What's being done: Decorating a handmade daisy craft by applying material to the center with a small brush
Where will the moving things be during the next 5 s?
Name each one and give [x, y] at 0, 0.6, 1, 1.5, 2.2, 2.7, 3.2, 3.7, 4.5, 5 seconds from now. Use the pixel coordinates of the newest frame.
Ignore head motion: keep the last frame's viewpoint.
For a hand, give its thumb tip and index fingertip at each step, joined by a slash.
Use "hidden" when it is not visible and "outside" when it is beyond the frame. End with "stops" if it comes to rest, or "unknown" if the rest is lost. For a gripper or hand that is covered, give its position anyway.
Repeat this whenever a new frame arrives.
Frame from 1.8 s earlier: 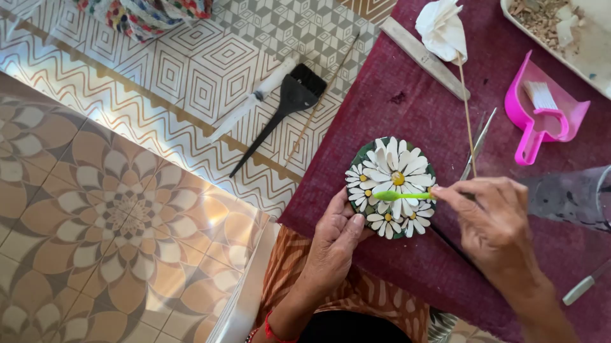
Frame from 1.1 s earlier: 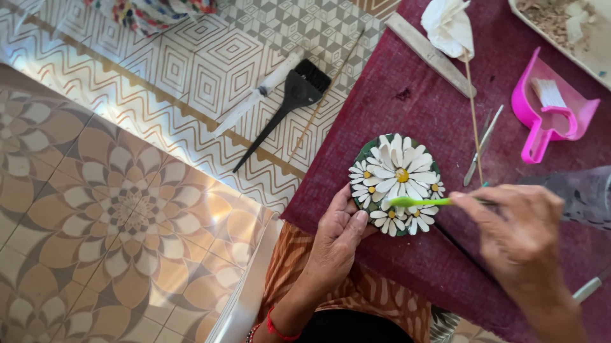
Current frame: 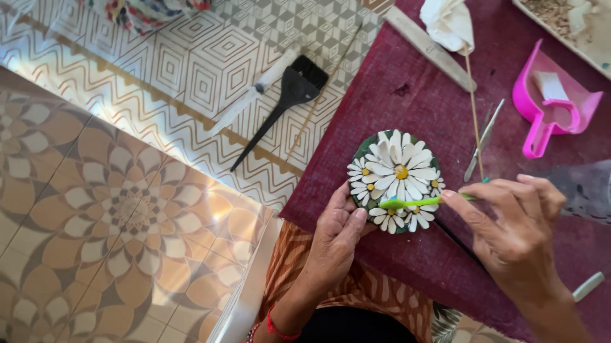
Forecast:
green toothbrush: [443, 200] [447, 204] [449, 203] [466, 197] [451, 191] [442, 190] [443, 186] [449, 186] [441, 185] [453, 179]
right hand: [466, 198]/[449, 192] [480, 208]/[448, 199] [475, 205]/[449, 199] [497, 201]/[466, 191] [477, 186]/[458, 180] [467, 191]/[446, 182] [477, 186]/[452, 175] [483, 187]/[453, 176] [469, 182]/[442, 173] [480, 176]/[456, 168]

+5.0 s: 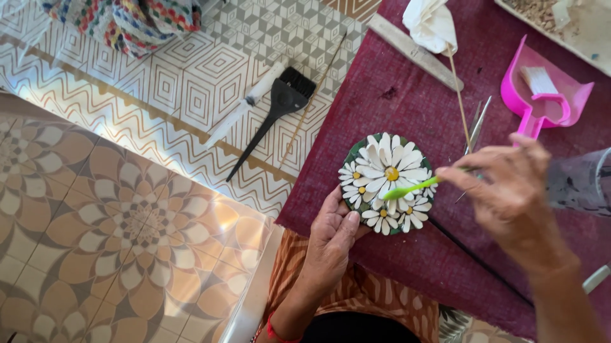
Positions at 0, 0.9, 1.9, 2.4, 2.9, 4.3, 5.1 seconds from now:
green toothbrush: [442, 178] [451, 195] [444, 200] [457, 193] [451, 189] [444, 179] [448, 182]
right hand: [469, 173]/[444, 166] [477, 192]/[454, 185] [461, 198]/[441, 192] [475, 188]/[457, 183] [473, 186]/[447, 180] [463, 183]/[429, 175] [454, 191]/[431, 180]

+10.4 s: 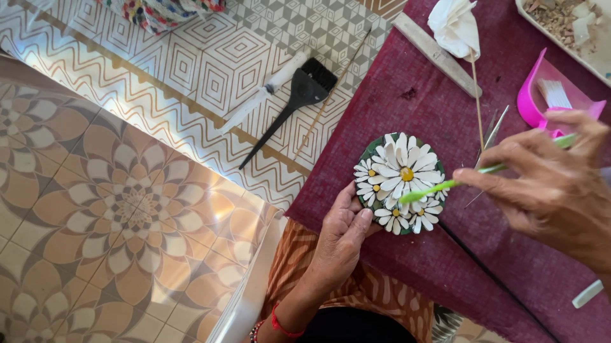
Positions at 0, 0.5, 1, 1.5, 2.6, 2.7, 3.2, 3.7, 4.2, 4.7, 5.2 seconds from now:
green toothbrush: [472, 177] [465, 172] [456, 182] [463, 186] [484, 230] [476, 228] [457, 226] [451, 224] [453, 226] [458, 226] [464, 233]
left hand: [369, 210]/[362, 176] [367, 212]/[364, 177] [368, 209]/[366, 173] [366, 208]/[366, 173] [361, 209]/[343, 175] [361, 210]/[342, 176] [368, 210]/[351, 174] [364, 209]/[348, 175] [362, 210]/[343, 177] [362, 210]/[346, 176] [362, 209]/[348, 174]
right hand: [482, 182]/[457, 171] [485, 181]/[449, 164] [480, 177]/[441, 178] [491, 183]/[459, 174] [496, 232]/[483, 225] [492, 233]/[473, 222] [456, 230]/[457, 220] [467, 231]/[454, 218] [472, 232]/[458, 220] [479, 232]/[462, 222] [478, 237]/[467, 228]

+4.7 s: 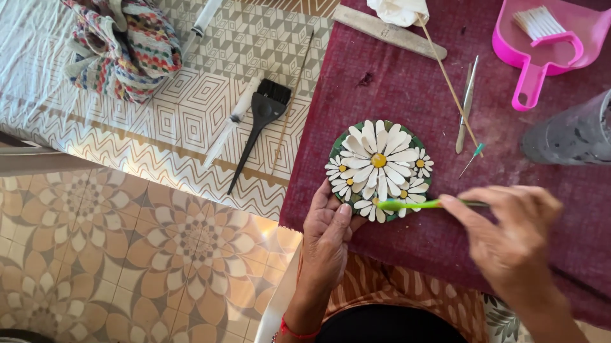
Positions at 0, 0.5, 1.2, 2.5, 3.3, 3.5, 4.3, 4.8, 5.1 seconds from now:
green toothbrush: [446, 203] [451, 209] [424, 208] [425, 208] [434, 208] [421, 205] [472, 207] [473, 205] [460, 203]
right hand: [472, 204]/[446, 198] [469, 210]/[450, 204] [434, 212]/[420, 202] [444, 210]/[420, 199] [454, 209]/[429, 201] [445, 205]/[419, 196] [486, 215]/[480, 202] [495, 214]/[478, 202] [482, 212]/[467, 195]

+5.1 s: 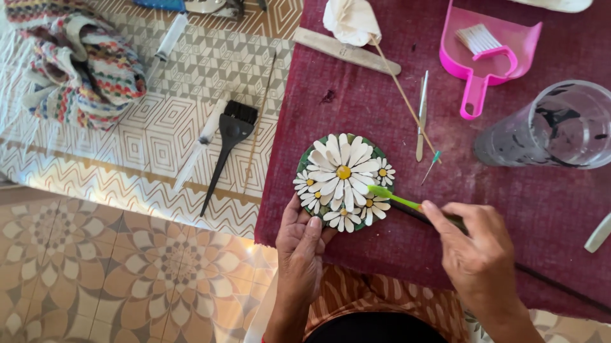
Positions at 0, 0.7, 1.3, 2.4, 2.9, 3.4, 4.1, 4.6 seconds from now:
green toothbrush: [424, 209] [428, 206] [427, 205] [438, 199] [432, 201] [430, 203] [431, 202] [427, 205]
right hand: [444, 215]/[428, 201] [454, 210]/[430, 199] [452, 210]/[431, 198] [470, 206]/[442, 194] [456, 207]/[436, 194] [457, 208]/[432, 197] [456, 207]/[436, 194] [453, 210]/[431, 197]

